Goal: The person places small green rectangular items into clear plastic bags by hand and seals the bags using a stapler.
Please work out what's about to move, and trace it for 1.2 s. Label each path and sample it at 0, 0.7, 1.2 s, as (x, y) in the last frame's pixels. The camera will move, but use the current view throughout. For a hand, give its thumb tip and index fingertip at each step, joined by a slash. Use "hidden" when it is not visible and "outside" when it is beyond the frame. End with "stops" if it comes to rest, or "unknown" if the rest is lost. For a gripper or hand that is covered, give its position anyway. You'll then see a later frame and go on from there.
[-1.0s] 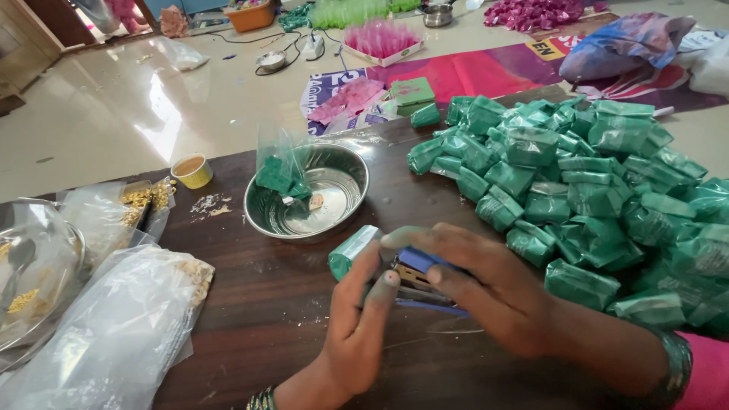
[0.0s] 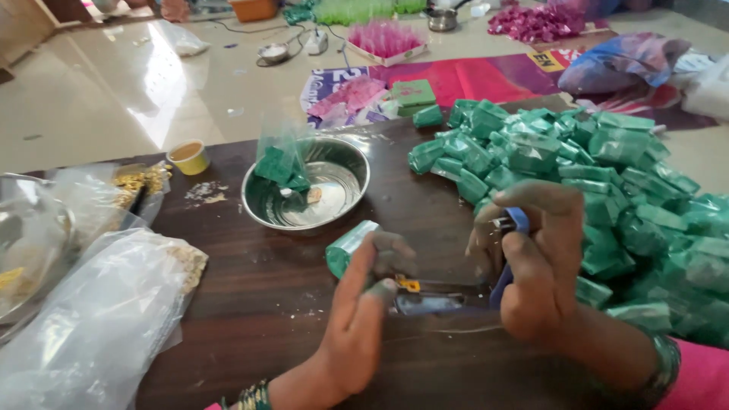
blue stapler: (453, 294) (435, 271) (436, 255)
left hand: (385, 287)/(400, 245) (412, 292)/(402, 230) (418, 297)/(413, 227)
right hand: (516, 234)/(511, 191) (442, 278)/(430, 237) (429, 265)/(432, 226)

